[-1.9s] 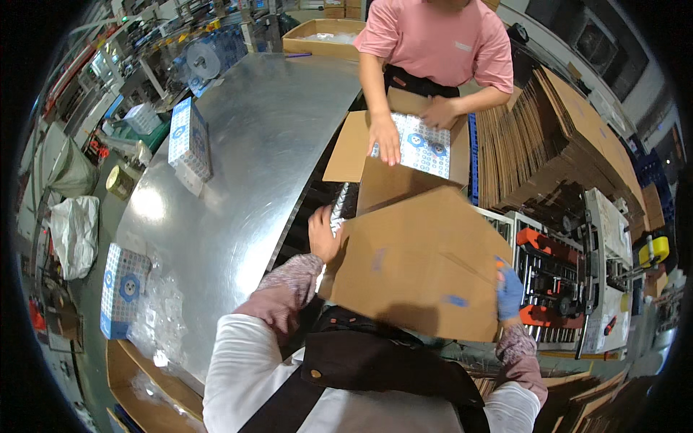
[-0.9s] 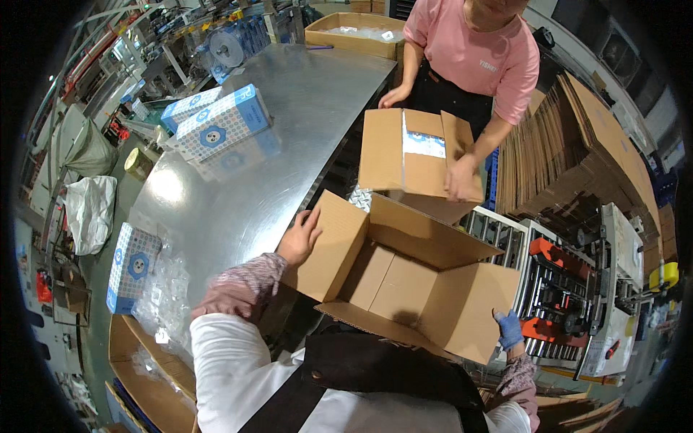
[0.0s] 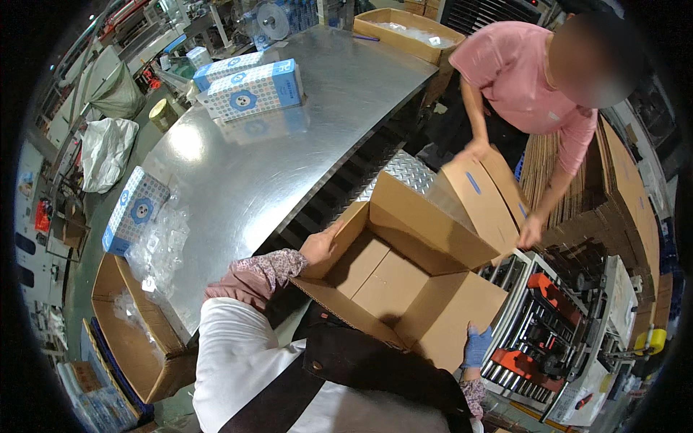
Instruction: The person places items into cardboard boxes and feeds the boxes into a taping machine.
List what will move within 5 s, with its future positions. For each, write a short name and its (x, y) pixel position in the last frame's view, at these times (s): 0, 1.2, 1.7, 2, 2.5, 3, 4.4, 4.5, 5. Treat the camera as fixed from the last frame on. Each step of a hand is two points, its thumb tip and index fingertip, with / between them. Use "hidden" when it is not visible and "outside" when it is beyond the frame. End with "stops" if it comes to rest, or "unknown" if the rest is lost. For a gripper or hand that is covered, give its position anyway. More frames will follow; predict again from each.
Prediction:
brown cardboard box: (398, 276) (386, 242) stops
blue and white tissue pack: (251, 92) (264, 99) (273, 129) (333, 110) (351, 270) (321, 238) (321, 238) (321, 238) hidden
blue and white tissue pack: (227, 70) (236, 98) (238, 122) (268, 80) (380, 249) (331, 208) stops
blue and white tissue pack: (198, 57) (198, 57) (198, 57) (198, 57) (198, 57) (198, 57) (309, 60) (404, 86) (369, 175)
blue and white tissue pack: hidden (198, 60) (198, 60) (198, 60) (198, 60) (198, 60) (286, 121) (338, 137) (367, 281)
left hand: (333, 246)/(341, 218) (242, 109)/(251, 120) (245, 156)/(258, 161) (251, 155)/(277, 126) (352, 260)/(363, 259) (278, 91)/(273, 80) (263, 142)/(270, 103) (297, 183)/(321, 128) (368, 273)/(381, 266)
right hand: (471, 323)/(477, 315) (318, 138)/(325, 138) (279, 157)/(309, 153) (300, 192)/(332, 160) (365, 248)/(362, 239) (357, 253)/(362, 244) (417, 173)/(497, 139) (500, 211)/(591, 215) (417, 264)/(440, 213)

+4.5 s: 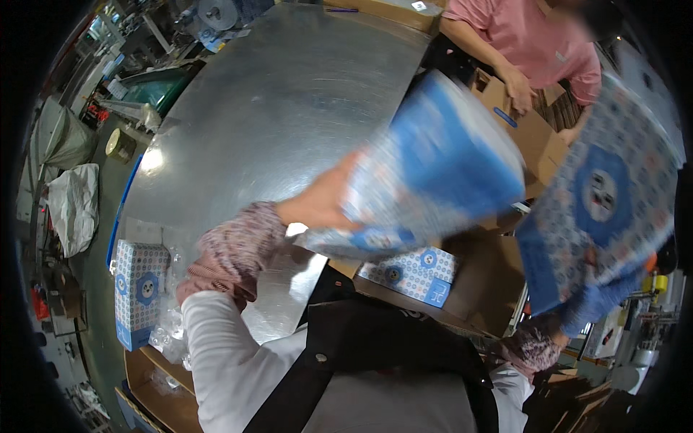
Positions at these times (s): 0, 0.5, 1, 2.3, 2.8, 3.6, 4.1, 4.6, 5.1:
blue and white tissue pack: (596, 200) (471, 222) (408, 233) (424, 240) stops
blue and white tissue pack: (428, 179) (423, 284) (395, 277) stops
blue and white tissue pack: hidden hidden hidden (207, 114) (207, 114) (208, 100) (331, 126) (332, 111) (324, 173)
blue and white tissue pack: hidden hidden hidden (109, 114) (109, 114) (109, 114) (109, 114) (190, 68) (274, 175)
left hand: (361, 228)/(373, 151) (417, 272)/(423, 260) (358, 230)/(357, 217) (411, 203)/(416, 213) (215, 222)/(211, 210) (260, 105)/(244, 92) (293, 90)/(279, 70) (245, 95)/(241, 78) (272, 195)/(274, 183)
right hand: (588, 248)/(642, 256) (498, 277)/(519, 232) (419, 242)/(403, 220) (421, 216)/(415, 210) (456, 249)/(453, 243) (462, 257)/(460, 250) (322, 160)/(328, 134) (325, 138)/(327, 119) (326, 188)/(332, 172)

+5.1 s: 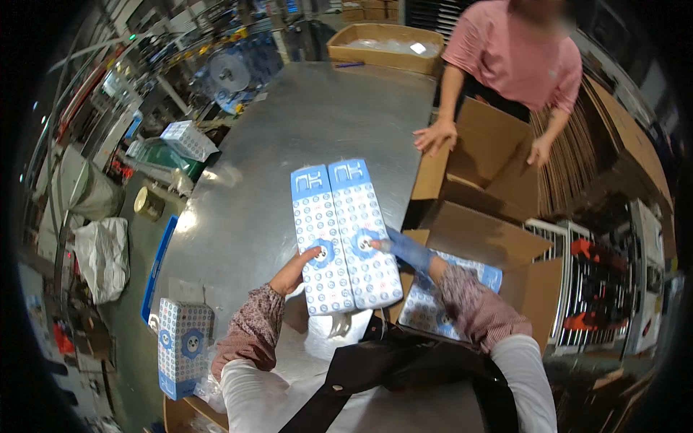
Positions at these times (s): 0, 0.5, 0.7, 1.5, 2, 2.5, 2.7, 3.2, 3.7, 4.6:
brown cardboard box: (476, 276) (476, 276) (476, 276) (476, 276) (496, 297) (511, 291) (516, 297) (507, 299) (561, 278) (611, 277)
blue and white tissue pack: (365, 233) (452, 281) (482, 297) (474, 293) (511, 294) (511, 294) (511, 294) hidden hidden hidden
blue and white tissue pack: (322, 240) (504, 261) (501, 264) (487, 262) (494, 264) (494, 264) (494, 264) hidden hidden hidden
left hand: (319, 257)/(317, 244) (473, 308)/(495, 252) (497, 263)/(483, 245) (459, 282)/(458, 252) (438, 274)/(423, 256) (485, 336)/(503, 306) (478, 294)/(480, 263) (472, 273)/(467, 254) (526, 277)/(514, 265) (497, 333)/(496, 330)
right hand: (369, 247)/(370, 230) (466, 324)/(461, 300) (464, 323)/(456, 310) (466, 266)/(461, 254) (560, 312)/(562, 314) (516, 304)/(518, 305) (557, 258)/(555, 255) (542, 305)/(549, 300) (582, 260)/(582, 264) (574, 292)/(586, 284)

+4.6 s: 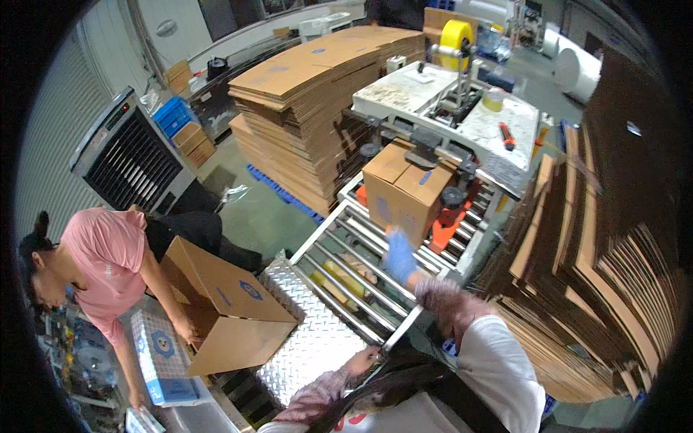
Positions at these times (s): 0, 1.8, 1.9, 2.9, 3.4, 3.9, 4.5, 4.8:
brown cardboard box: hidden (267, 406) (265, 407) (252, 430) (296, 366) (316, 356) (322, 364) (322, 367)
left hand: (378, 356)/(378, 351) (188, 407)/(174, 406) (188, 407)/(168, 404) (255, 419)/(241, 407) (259, 395)/(246, 398) (264, 389)/(245, 374) (283, 402)/(281, 400) (243, 370)/(246, 370)
right hand: (389, 253)/(390, 234) (333, 360)/(336, 343) (331, 371)/(334, 354) (196, 372)/(191, 365) (339, 293)/(336, 287) (342, 302)/(342, 305) (367, 299)/(363, 289) (368, 294)/(362, 283)

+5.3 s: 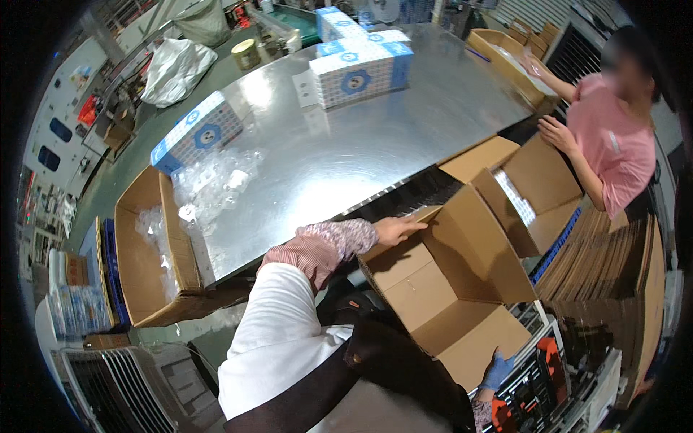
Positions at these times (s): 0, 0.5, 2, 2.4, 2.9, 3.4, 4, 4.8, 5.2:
brown cardboard box: (444, 287) (439, 265) (424, 256) (426, 256) (429, 256) (432, 255) (432, 260) (437, 250) (438, 253)
clear plastic adhesive hooks: (240, 173) (246, 168) (389, 232) (411, 210) (399, 204) (393, 232) (410, 244) stops
blue and white tissue pack: hidden hidden hidden hidden (406, 38) (406, 38) (406, 38) (368, 23) (360, 30)
left hand: (404, 237)/(426, 223) (242, 183)/(250, 160) (419, 221)/(407, 222) (429, 197)/(424, 202) (422, 189)/(412, 197) (431, 216)/(412, 210) (231, 145)/(226, 150) (394, 72)/(393, 54) (375, 88)/(379, 74)
right hand: (499, 349)/(507, 341) (495, 325)/(505, 320) (489, 309)/(502, 315) (490, 306)/(505, 312) (492, 304)/(505, 309) (493, 302)/(507, 305) (492, 303)/(504, 306) (494, 296)/(508, 296) (493, 304)/(507, 306)

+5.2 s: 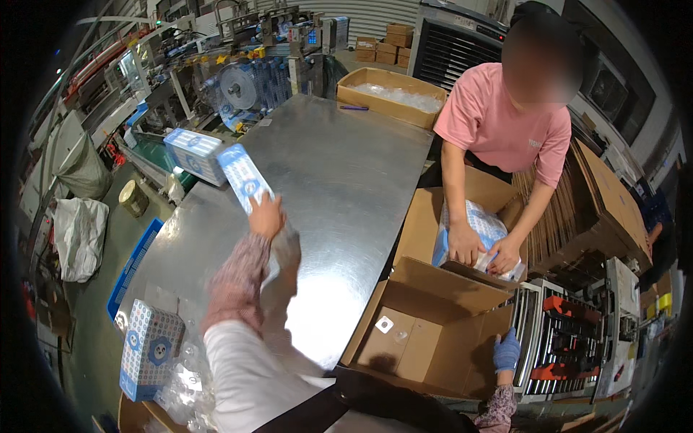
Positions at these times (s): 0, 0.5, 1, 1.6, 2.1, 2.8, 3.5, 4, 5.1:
blue and white tissue pack: (247, 182) (395, 264) (410, 363) (405, 359) stops
blue and white tissue pack: (197, 155) (197, 155) (197, 155) (241, 169) (275, 224) (442, 319) (412, 336) stops
blue and white tissue pack: hidden hidden hidden (203, 140) (203, 140) (203, 140) (257, 170) (295, 200) (443, 311)
left hand: (282, 217)/(278, 199) (331, 274)/(321, 221) (384, 369)/(400, 349) (289, 174)/(276, 156) (280, 254)/(276, 230) (428, 330)/(455, 303) (254, 173)/(269, 146) (293, 204)/(287, 166) (397, 331)/(403, 303)
right hand: (499, 336)/(510, 328) (497, 328)/(505, 320) (494, 320)/(500, 316) (507, 318)/(513, 314) (504, 324)/(512, 317) (510, 321)/(514, 318) (503, 320)/(511, 316) (506, 322)/(515, 317) (501, 332)/(507, 327)

